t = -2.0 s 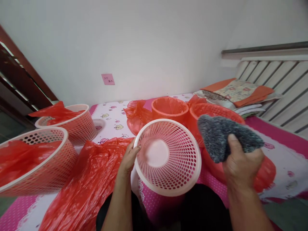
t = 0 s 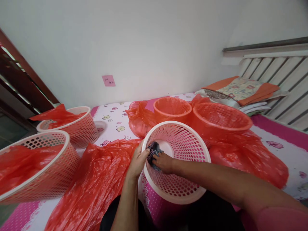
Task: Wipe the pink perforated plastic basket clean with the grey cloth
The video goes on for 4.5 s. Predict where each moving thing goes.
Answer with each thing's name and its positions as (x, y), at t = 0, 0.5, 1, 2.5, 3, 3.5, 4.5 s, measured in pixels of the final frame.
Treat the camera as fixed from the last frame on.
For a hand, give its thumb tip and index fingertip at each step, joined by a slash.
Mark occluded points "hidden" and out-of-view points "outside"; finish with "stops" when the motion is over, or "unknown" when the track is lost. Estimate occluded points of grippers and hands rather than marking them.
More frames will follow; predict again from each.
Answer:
grey cloth: (154, 154) (154, 149) (159, 148) hidden hidden hidden (164, 154)
right hand: (159, 170)/(153, 163) (158, 154)/(156, 151) (157, 164)/(150, 159) unknown

